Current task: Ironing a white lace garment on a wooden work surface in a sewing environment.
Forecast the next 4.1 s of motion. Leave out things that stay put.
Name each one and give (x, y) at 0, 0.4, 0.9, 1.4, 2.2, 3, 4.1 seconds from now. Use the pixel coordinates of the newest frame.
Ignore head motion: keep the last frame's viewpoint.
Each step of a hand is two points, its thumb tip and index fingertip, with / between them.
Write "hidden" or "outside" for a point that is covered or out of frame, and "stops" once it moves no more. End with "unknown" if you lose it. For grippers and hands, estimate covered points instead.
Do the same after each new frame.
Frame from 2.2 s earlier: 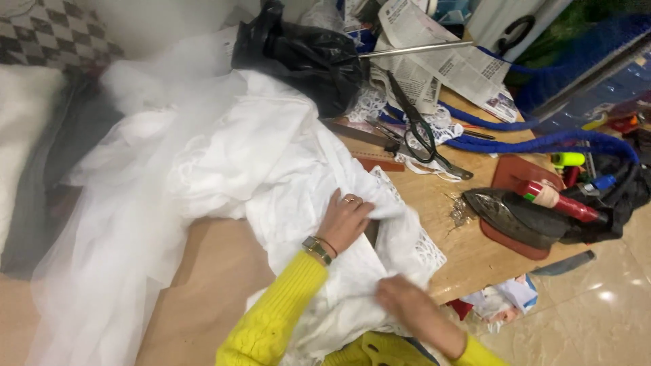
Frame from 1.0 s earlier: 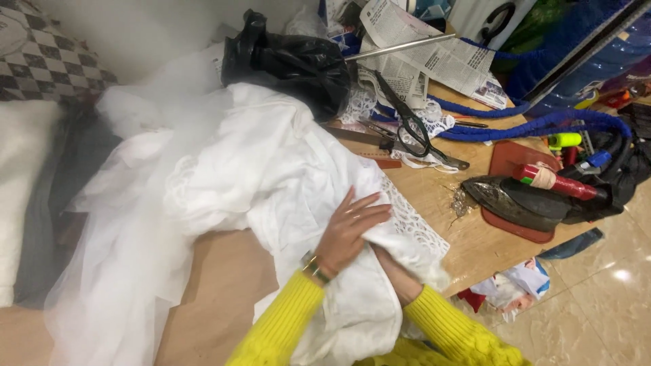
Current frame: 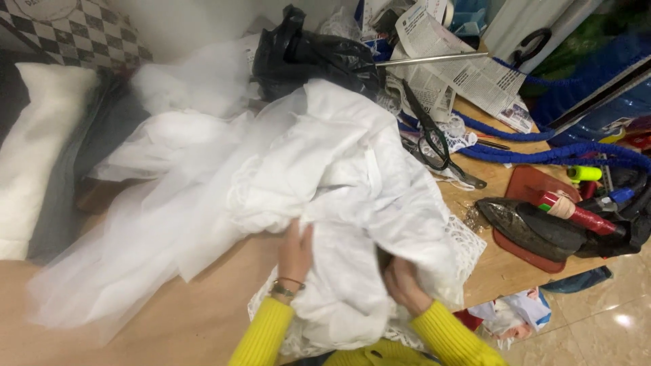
white lace dress: (331, 203) (328, 200) (318, 200) (319, 202) (323, 214) (319, 214) (311, 225)
left hand: (310, 227)/(300, 216) (274, 225)/(265, 219) (334, 290)/(343, 267) (336, 261)/(314, 246) (294, 245)/(266, 220) (232, 305)/(206, 247) (266, 218)/(242, 200)
right hand: (358, 349)/(374, 353) (421, 333)/(387, 336) (338, 181)/(334, 163) (346, 169)/(347, 151) (389, 227)/(387, 205) (384, 174)/(376, 161) (364, 274)/(359, 259)

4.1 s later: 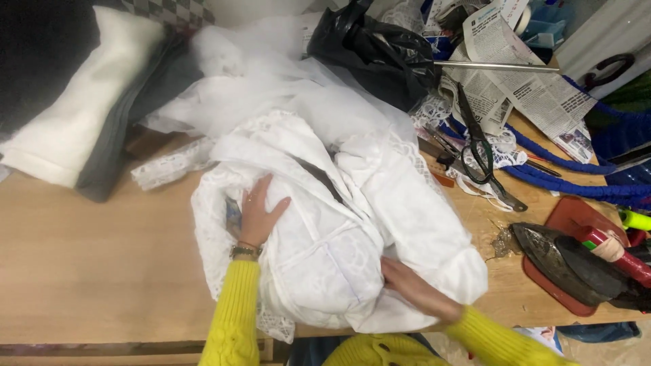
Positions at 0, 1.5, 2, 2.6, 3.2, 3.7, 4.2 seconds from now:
steam iron with red handle: (578, 263) (578, 263) (578, 263) (578, 265) (576, 263) (421, 253) (380, 260)
left hand: (291, 197)/(271, 175) (348, 233)/(328, 205) (374, 292)/(333, 251) (353, 267)/(335, 248) (367, 271)/(347, 244) (366, 283)/(342, 254) (335, 291)/(312, 268)
right hand: (375, 272)/(372, 256) (385, 230)/(375, 208) (362, 279)/(366, 228) (576, 250)/(602, 219) (585, 234)/(601, 242) (416, 248)/(437, 225) (366, 261)/(389, 232)

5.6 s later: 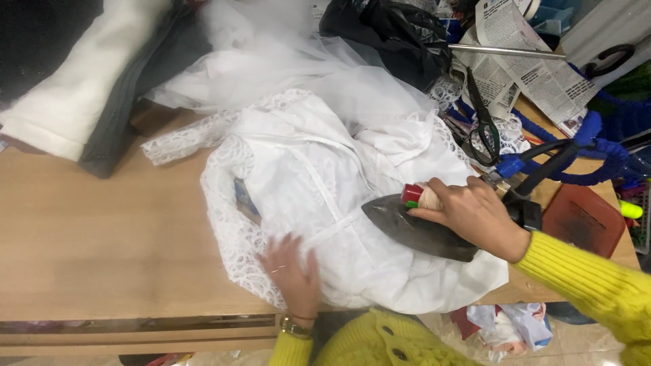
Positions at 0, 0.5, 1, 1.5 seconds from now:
steam iron with red handle: (427, 221) (458, 215) (577, 240) (574, 234)
left hand: (315, 251)/(301, 235) (357, 259)/(342, 232) (377, 272)/(359, 234) (327, 195)/(322, 172)
right hand: (414, 214)/(441, 191) (441, 209)/(466, 189) (600, 207)/(608, 205) (601, 204)/(605, 203)

